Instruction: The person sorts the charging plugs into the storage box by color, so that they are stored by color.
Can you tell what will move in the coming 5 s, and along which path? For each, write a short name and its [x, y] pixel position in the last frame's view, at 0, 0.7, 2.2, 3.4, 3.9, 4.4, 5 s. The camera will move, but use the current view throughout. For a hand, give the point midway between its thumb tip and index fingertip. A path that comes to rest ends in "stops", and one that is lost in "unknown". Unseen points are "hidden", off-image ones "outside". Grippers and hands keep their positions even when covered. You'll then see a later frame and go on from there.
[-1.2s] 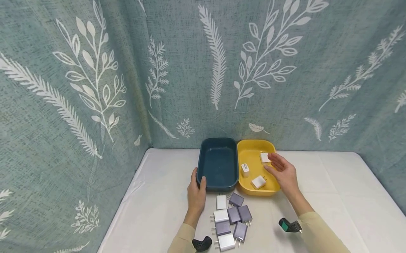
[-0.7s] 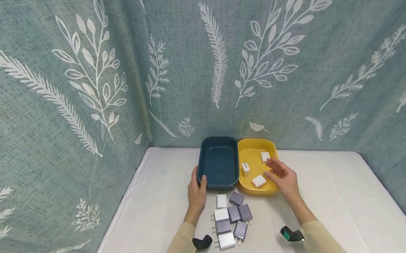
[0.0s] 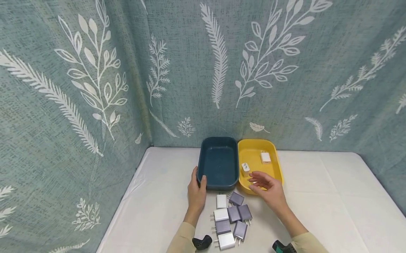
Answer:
right hand: [241, 178] [228, 189] [216, 197] stops

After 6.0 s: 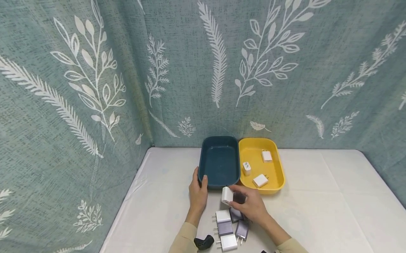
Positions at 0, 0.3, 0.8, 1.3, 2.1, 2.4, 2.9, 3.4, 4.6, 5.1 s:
white charging plug: [227, 196] [229, 194] [234, 190] [240, 186] [249, 177] [254, 172] [256, 168] [258, 164] [257, 170] [257, 170]
right hand: [220, 193] [223, 191] [227, 188] [233, 184] [242, 175] [247, 170] [249, 166] [251, 162] [251, 156] [250, 158]

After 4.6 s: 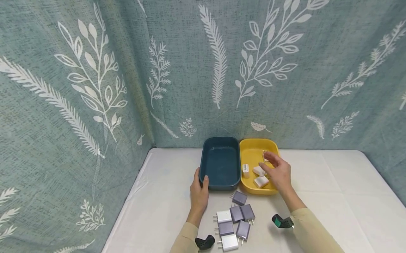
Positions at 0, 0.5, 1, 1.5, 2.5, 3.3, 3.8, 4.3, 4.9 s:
right hand: [252, 157] [251, 159] [249, 162] [243, 169] [232, 189] [221, 203] [215, 210] [211, 211] [211, 213]

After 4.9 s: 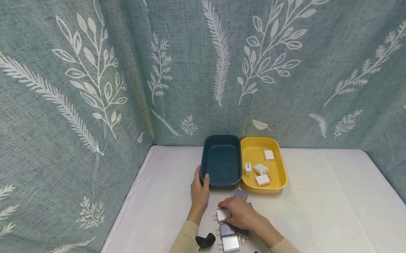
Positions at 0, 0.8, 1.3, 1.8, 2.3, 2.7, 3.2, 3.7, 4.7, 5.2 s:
white charging plug: [223, 214] [222, 215] [222, 215] [222, 213] [224, 207] [227, 200] [232, 194] [241, 184] [254, 174] [263, 170]
right hand: [212, 211] [213, 213] [213, 213] [211, 211] [213, 204] [216, 198] [222, 192] [231, 183] [244, 173] [253, 168]

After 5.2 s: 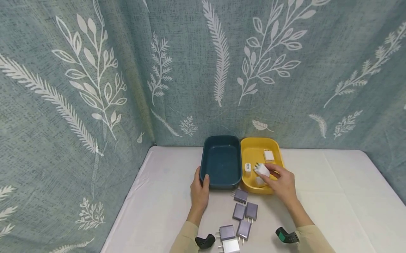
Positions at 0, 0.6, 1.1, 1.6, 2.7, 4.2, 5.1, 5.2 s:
white charging plug: [263, 171] [273, 168] [273, 177] stops
right hand: [252, 169] [263, 166] [268, 163] [268, 164] [259, 173] [238, 200] [223, 223] [222, 224]

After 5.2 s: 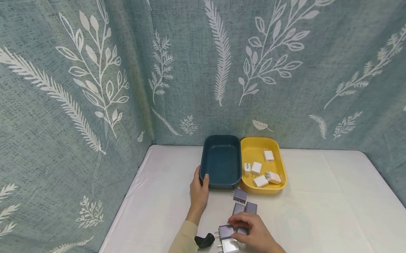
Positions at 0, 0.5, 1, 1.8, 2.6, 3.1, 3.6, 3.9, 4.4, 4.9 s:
white charging plug: [230, 246] [230, 246] [231, 246] [231, 246] [231, 246] [231, 246] [231, 244] [236, 238] [240, 224] [249, 206]
right hand: [221, 223] [216, 232] [216, 239] [218, 240] [217, 242] [217, 242] [220, 238] [224, 230] [229, 217] [239, 202]

